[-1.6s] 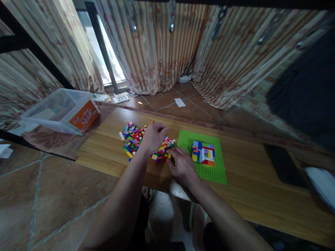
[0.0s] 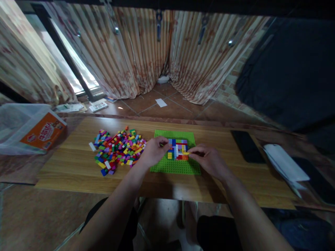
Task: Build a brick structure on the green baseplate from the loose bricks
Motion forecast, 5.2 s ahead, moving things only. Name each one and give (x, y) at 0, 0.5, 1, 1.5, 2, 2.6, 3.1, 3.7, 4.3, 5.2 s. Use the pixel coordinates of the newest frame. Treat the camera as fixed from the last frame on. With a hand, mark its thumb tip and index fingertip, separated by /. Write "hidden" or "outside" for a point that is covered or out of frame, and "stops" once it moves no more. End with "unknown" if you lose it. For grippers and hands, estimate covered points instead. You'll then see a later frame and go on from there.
red brick: hidden hidden hidden hidden hidden hidden (135, 168) (178, 145) (185, 153) (185, 154)
left hand: (170, 145)/(170, 146) (176, 148)/(171, 139) (181, 152)/(174, 139) (180, 152)/(175, 139) (164, 132)/(161, 128) (137, 128)/(136, 124) (131, 129)/(132, 125) (135, 130)/(137, 126) (144, 130)/(145, 127) (144, 131)/(146, 129)
right hand: (189, 154)/(186, 155) (187, 154)/(186, 155) (187, 154)/(186, 154) (186, 155)/(186, 155) (198, 139)/(198, 142) (153, 157)/(149, 159) (138, 168)/(135, 169) (176, 142)/(175, 142) (189, 152)/(185, 152) (187, 152)/(186, 153)

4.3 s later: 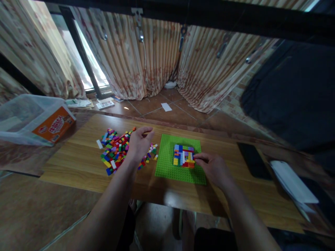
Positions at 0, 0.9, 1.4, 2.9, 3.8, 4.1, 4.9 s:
left hand: (154, 132)/(154, 130) (154, 134)/(155, 132) (154, 134)/(155, 132) (147, 133)/(148, 130) (96, 122)/(98, 121) (92, 123)/(93, 122) (81, 123)/(80, 122)
right hand: (196, 160)/(192, 159) (194, 159)/(193, 160) (195, 158)/(195, 158) (190, 152)/(189, 151) (136, 162)/(136, 157) (137, 167)/(137, 163) (111, 174)/(108, 171)

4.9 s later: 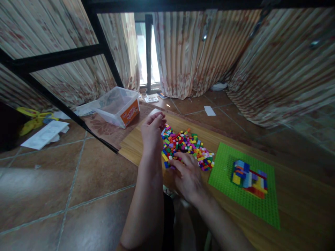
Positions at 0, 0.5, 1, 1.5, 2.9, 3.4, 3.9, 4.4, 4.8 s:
lime green brick: hidden hidden hidden hidden (195, 159) (245, 186) (262, 191) stops
left hand: (164, 116)/(163, 114) (160, 116)/(158, 115) (168, 134)/(165, 133) (168, 142)/(166, 142) (179, 145)/(177, 149) (251, 190)/(245, 193) (248, 173)/(246, 162) (255, 186)/(247, 160) (255, 186)/(243, 157)
right hand: (172, 166)/(169, 163) (167, 166)/(165, 164) (179, 163)/(174, 161) (183, 163)/(178, 162) (195, 159)/(190, 156) (244, 188)/(236, 182) (266, 196)/(262, 191) (265, 195)/(265, 189) (267, 191)/(264, 190)

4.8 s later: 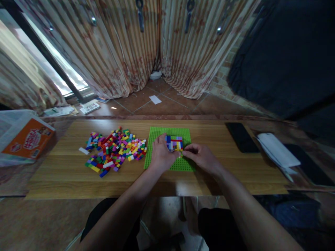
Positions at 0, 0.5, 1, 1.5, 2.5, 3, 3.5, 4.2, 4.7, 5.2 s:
left hand: (178, 153)/(166, 135) (178, 153)/(166, 134) (166, 142)/(162, 132) (165, 143)/(164, 134) (171, 151)/(171, 142) (171, 153)/(170, 142) (170, 151)/(170, 142) (172, 151)/(169, 141) (172, 150)/(170, 140) (95, 145)/(97, 146)
right hand: (183, 152)/(184, 153) (181, 153)/(183, 153) (189, 139)/(188, 145) (182, 140)/(181, 141) (175, 135)/(176, 141) (174, 136)/(176, 142) (179, 132)/(173, 138) (181, 130)/(173, 135) (178, 134)/(175, 137) (177, 136)/(178, 138)

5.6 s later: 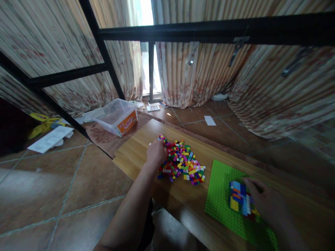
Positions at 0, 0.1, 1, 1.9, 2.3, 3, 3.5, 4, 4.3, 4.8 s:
small orange brick: hidden hidden (229, 188) (235, 190) (235, 189) (235, 190) (235, 192) (234, 193) (236, 194) (237, 194)
left hand: (164, 148)/(165, 148) (163, 148)/(165, 149) (242, 189)/(233, 184) (244, 190)/(244, 192) (243, 191)/(243, 193) (241, 191)/(241, 193) (239, 189)/(241, 192) (238, 189)/(240, 192) (240, 189)/(243, 193) (204, 150)/(205, 153)
right hand: (244, 181)/(241, 183) (244, 181)/(241, 182) (238, 194)/(234, 186) (264, 220)/(257, 217) (260, 217)/(253, 212) (269, 211)/(267, 201) (253, 205)/(264, 193) (251, 205)/(260, 188) (258, 203)/(267, 190) (216, 188)/(209, 186)

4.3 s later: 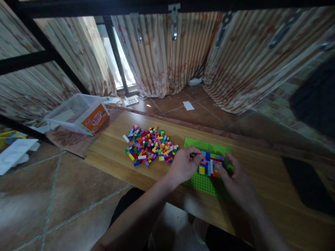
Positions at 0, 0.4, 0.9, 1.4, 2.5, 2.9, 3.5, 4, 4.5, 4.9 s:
small purple brick: hidden hidden hidden (167, 156) (211, 173) (211, 172) (210, 172) (210, 171) hidden hidden
left hand: (202, 157)/(205, 159) (167, 129)/(168, 133) (146, 124)/(147, 126) (149, 126)/(149, 127) (167, 131)/(166, 131) (167, 131)/(166, 131) (170, 133)/(167, 132) (166, 133)/(165, 132) (159, 130)/(157, 130) (149, 129)/(147, 128)
right hand: (218, 164)/(225, 153) (182, 160)/(177, 161) (169, 165)/(163, 164) (167, 159)/(164, 161) (213, 174)/(209, 175) (213, 172)/(212, 175) (212, 173)/(213, 176) (226, 156)/(227, 160) (182, 157)/(179, 157) (166, 160)/(162, 159)

